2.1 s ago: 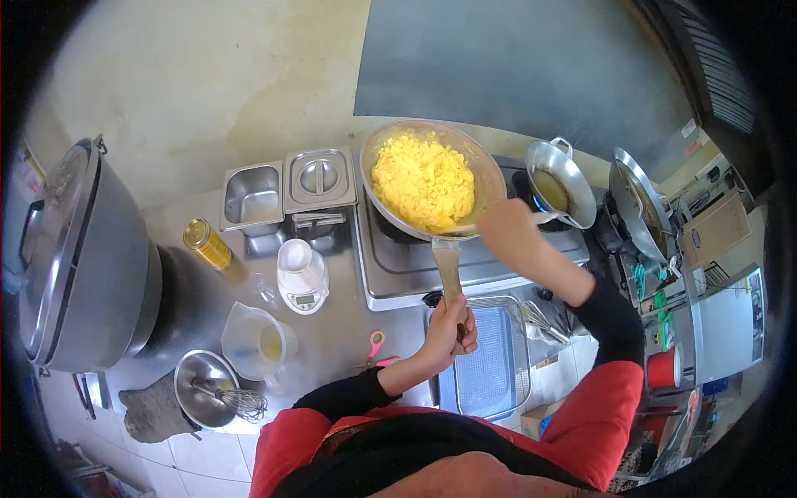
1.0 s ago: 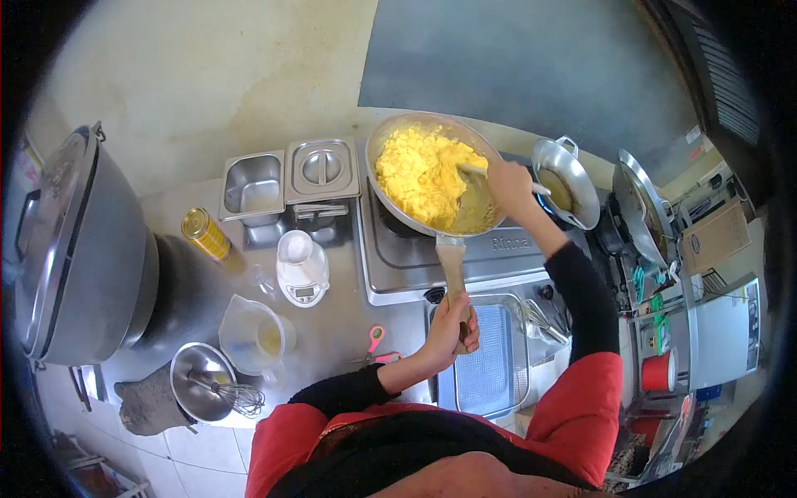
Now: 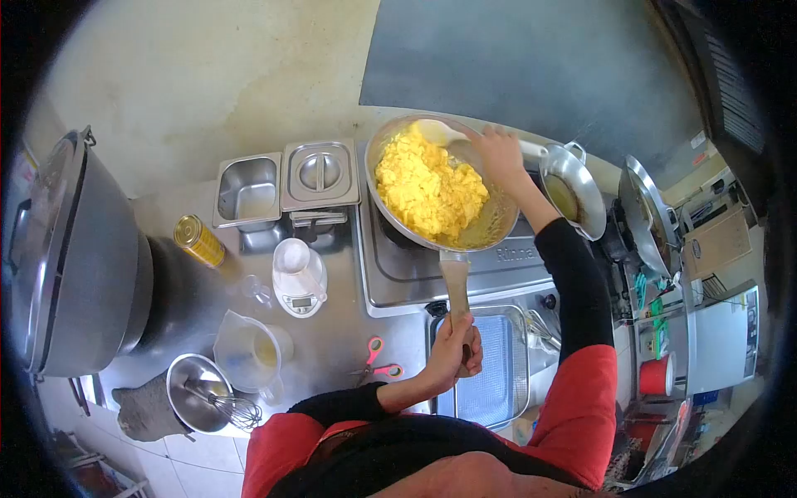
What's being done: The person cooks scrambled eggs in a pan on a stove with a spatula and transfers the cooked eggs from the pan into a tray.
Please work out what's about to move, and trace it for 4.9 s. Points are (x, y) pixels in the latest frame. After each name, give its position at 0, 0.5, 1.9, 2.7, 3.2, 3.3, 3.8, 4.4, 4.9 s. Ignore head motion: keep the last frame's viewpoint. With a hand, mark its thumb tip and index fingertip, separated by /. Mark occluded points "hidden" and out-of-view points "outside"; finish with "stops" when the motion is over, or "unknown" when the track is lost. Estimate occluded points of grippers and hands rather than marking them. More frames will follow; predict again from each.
white spatula: (479, 139) (484, 124) (492, 242) (517, 215) (514, 158) (502, 181) (470, 211) (444, 194) (497, 235)
right hand: (484, 150)/(479, 138) (493, 125)/(479, 120) (489, 247)/(496, 245) (525, 219)/(527, 220) (516, 161)/(518, 160) (498, 177)/(501, 180) (473, 218)/(474, 218) (439, 202)/(442, 205) (505, 237)/(509, 237)

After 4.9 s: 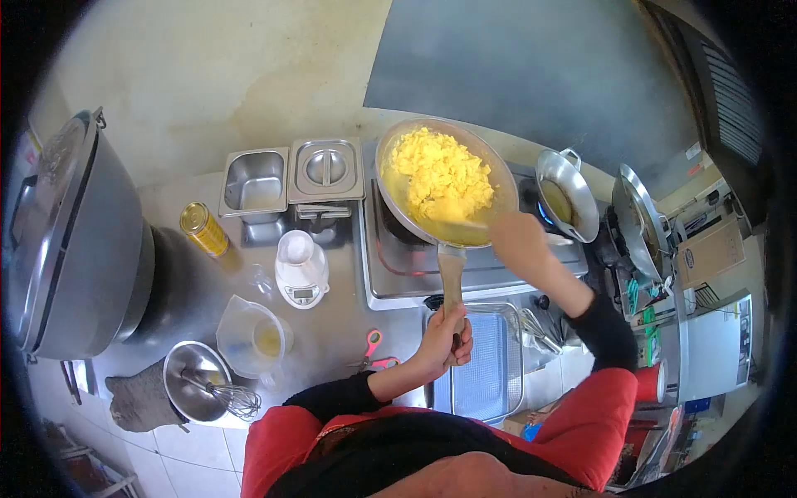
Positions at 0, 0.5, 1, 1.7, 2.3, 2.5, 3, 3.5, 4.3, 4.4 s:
white spatula: (496, 230) (497, 158) (488, 233) (505, 183) (502, 189) (457, 223) (521, 181) (499, 159) (504, 174) (518, 166)
right hand: (503, 232)/(507, 232) (499, 161)/(502, 162) (480, 233)/(482, 233) (502, 184)/(507, 185) (511, 190)/(514, 192) (448, 232)/(452, 232) (527, 179)/(530, 180) (502, 161)/(506, 164) (506, 174)/(506, 174) (517, 162)/(520, 165)

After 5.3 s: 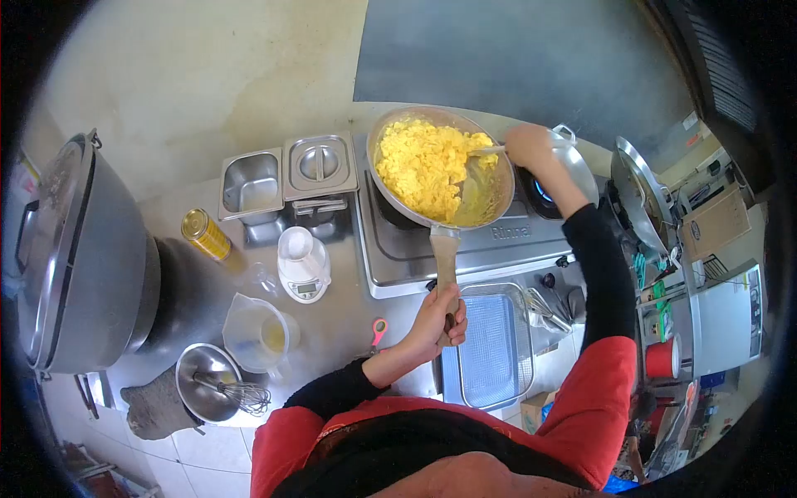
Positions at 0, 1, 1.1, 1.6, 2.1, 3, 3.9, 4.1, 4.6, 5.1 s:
white spatula: (511, 147) (521, 177) (507, 209) (483, 141) (444, 205) (490, 146) (478, 169) (493, 170) (491, 139) (489, 174)
right hand: (512, 147)/(515, 145) (523, 171)/(528, 174) (508, 209)/(511, 208) (484, 143)/(487, 140) (439, 210)/(441, 211) (495, 149)/(500, 149) (477, 166)/(479, 167) (496, 174)/(498, 173) (494, 138)/(499, 138) (492, 177)/(497, 177)

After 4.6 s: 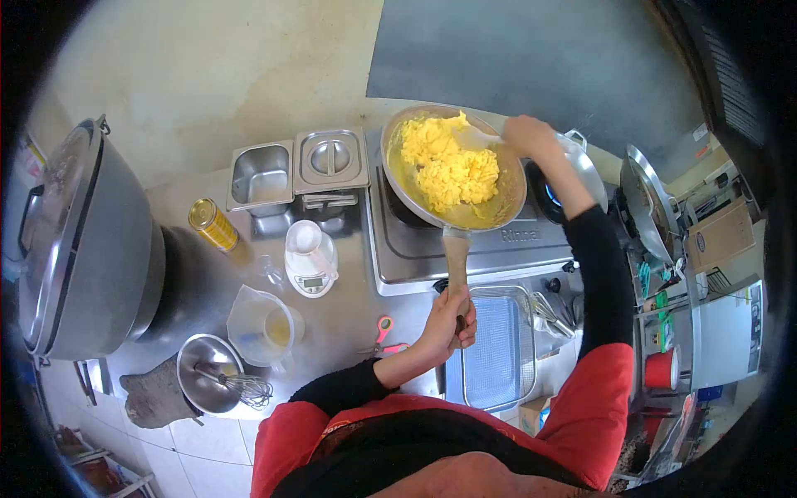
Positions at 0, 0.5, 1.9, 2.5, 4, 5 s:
frying pan with wooden handle: (453, 168) (450, 167) (459, 166) (491, 183) (520, 185) (509, 192)
white spatula: (506, 141) (502, 176) (474, 126) (490, 184) (495, 239) (503, 241)
scrambled eggs: (448, 164) (439, 166) (447, 175) (459, 182) (518, 193) (511, 203)
left hand: (464, 287)/(469, 299) (466, 286)/(470, 298) (464, 288)/(468, 300) (470, 291)/(473, 303) (469, 315)/(465, 301) (473, 298)/(478, 293)
right hand: (508, 140)/(513, 140) (505, 179)/(510, 180) (468, 149)/(454, 149) (485, 185)/(485, 184) (563, 380)/(561, 372) (516, 261)/(523, 244)

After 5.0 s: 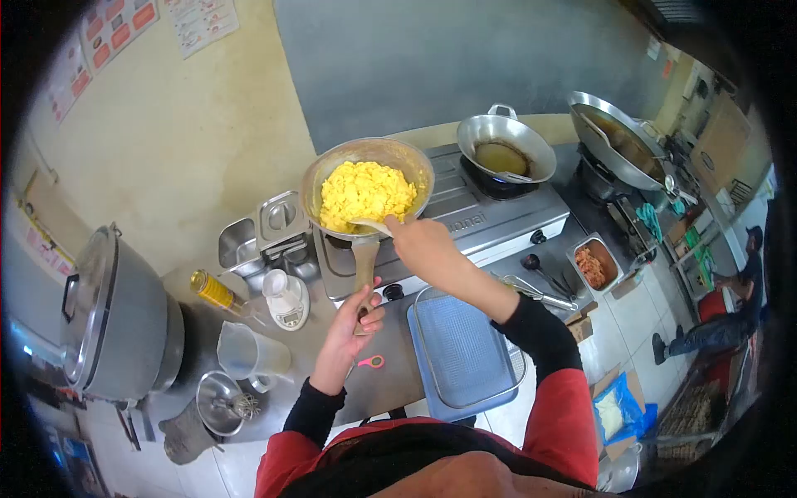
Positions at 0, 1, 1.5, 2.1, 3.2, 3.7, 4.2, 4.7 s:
frying pan with wooden handle: (367, 188) (333, 190) (332, 189) (329, 189) stops
white spatula: (398, 232) (387, 143) (368, 219) (393, 207) (395, 174) (420, 166) (400, 179) (385, 178)
scrambled eggs: (366, 195) (345, 191) (332, 190) (339, 191) (346, 185) (351, 191) (346, 193) (341, 191)
right hand: (398, 243)/(396, 226) (388, 149)/(391, 148) (361, 224)/(367, 223) (389, 212)/(394, 213) (396, 176)/(401, 176) (414, 170)/(420, 170) (396, 181)/(402, 181) (382, 182)/(387, 183)

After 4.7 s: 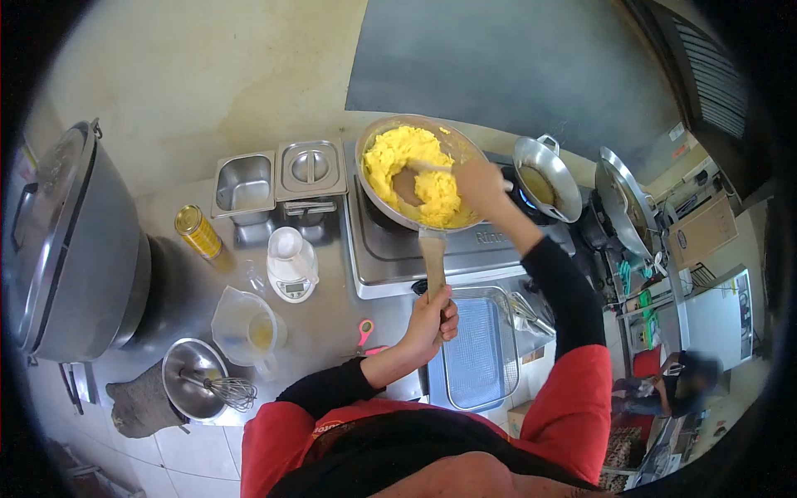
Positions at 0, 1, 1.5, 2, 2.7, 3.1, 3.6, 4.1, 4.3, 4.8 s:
frying pan with wooden handle: (425, 173) (423, 171) (426, 172) (421, 170) (421, 170) (425, 167) (427, 165) (451, 171) (454, 171) (460, 173)
white spatula: (456, 172) (463, 170) (418, 172) (461, 208) (461, 167) (481, 153) (501, 166) (466, 163) (476, 205) (469, 202)
scrambled eggs: (412, 169) (414, 167) (417, 170) (415, 168) (412, 170) (418, 170) (415, 175) (421, 177) (430, 173) (430, 176)
left hand: (450, 287)/(450, 298) (451, 286)/(446, 299) (449, 287)/(449, 298) (451, 285)/(448, 299) (447, 284)/(446, 296) (440, 277)/(442, 287) stops
right hand: (464, 178)/(466, 180) (464, 175)/(466, 175) (424, 182)/(426, 183) (472, 215)/(475, 211) (466, 169)/(470, 169) (481, 150)/(487, 152) (506, 160)/(509, 159) (470, 189)/(469, 181) (479, 227)/(473, 218) (461, 215)/(457, 203)

